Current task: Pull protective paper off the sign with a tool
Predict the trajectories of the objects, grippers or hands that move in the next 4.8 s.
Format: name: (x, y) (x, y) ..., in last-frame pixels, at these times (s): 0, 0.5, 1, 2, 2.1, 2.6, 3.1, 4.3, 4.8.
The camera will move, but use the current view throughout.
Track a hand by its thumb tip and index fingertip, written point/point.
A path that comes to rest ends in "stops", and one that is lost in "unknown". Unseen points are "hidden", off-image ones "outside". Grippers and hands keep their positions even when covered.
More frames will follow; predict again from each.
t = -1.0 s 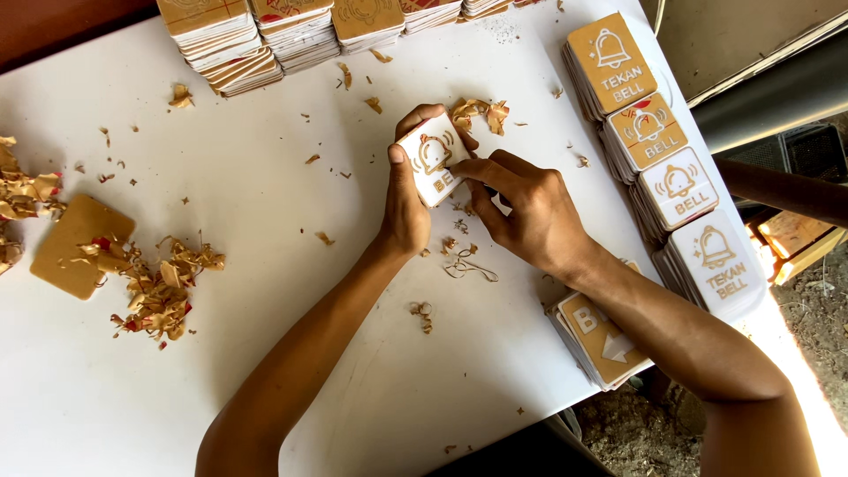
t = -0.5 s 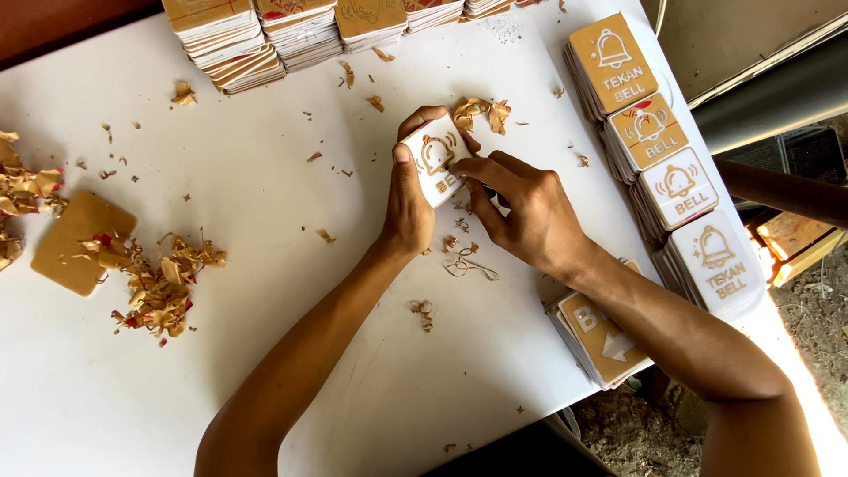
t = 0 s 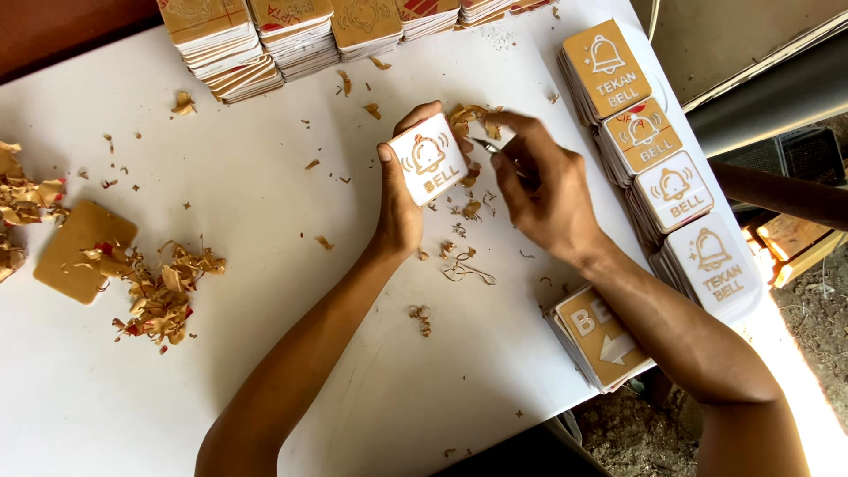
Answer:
white square BELL sign: (429, 159) (431, 169) (421, 161) (425, 164) (425, 164) (426, 164) (425, 163) (422, 165) (410, 160)
small metal blade tool: (496, 151) (474, 175) (457, 208) hidden hidden hidden hidden hidden (476, 179)
left hand: (372, 150)/(436, 106) (386, 155)/(445, 109) (378, 156)/(429, 113) (380, 153)/(433, 119) (381, 154)/(434, 121) (381, 153)/(432, 119) (381, 155)/(433, 118) (380, 160)/(429, 121) (357, 150)/(401, 113)
right hand: (500, 163)/(486, 125) (484, 175)/(457, 165) (455, 198)/(435, 193) (461, 207)/(437, 205) (461, 207)/(437, 205) (453, 210)/(415, 201) (459, 201)/(436, 192) (451, 212)/(430, 195) (476, 184)/(454, 149)

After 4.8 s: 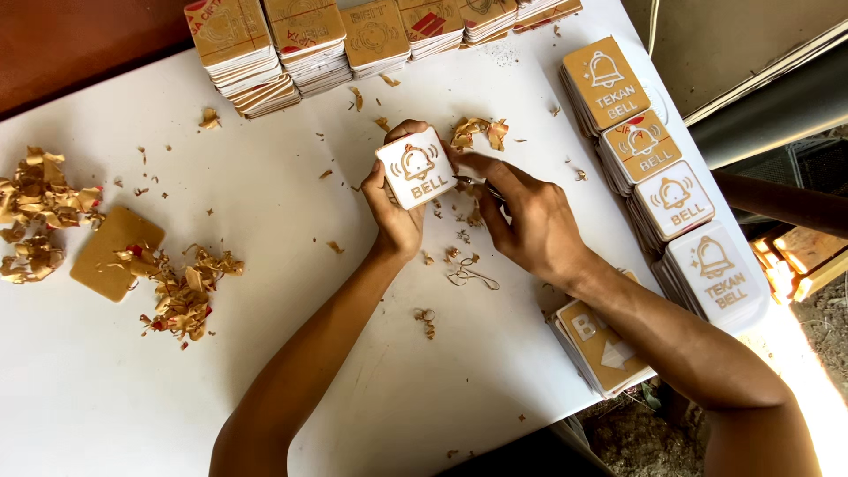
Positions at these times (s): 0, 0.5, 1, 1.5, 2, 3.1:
white square BELL sign: (416, 168) (426, 172) (429, 175) (430, 179) (432, 181) (609, 209)
small metal blade tool: (477, 186) (467, 217) (473, 208) (463, 228) (483, 211) hidden
left hand: (366, 159)/(408, 125) (384, 163)/(435, 124) (383, 164)/(438, 121) (386, 168)/(447, 128) (401, 176)/(440, 124) (527, 299)/(541, 194)
right hand: (477, 191)/(456, 158) (456, 229)/(436, 187) (460, 221)/(447, 200) (450, 241)/(436, 215) (467, 214)/(464, 209) (582, 251)/(620, 181)

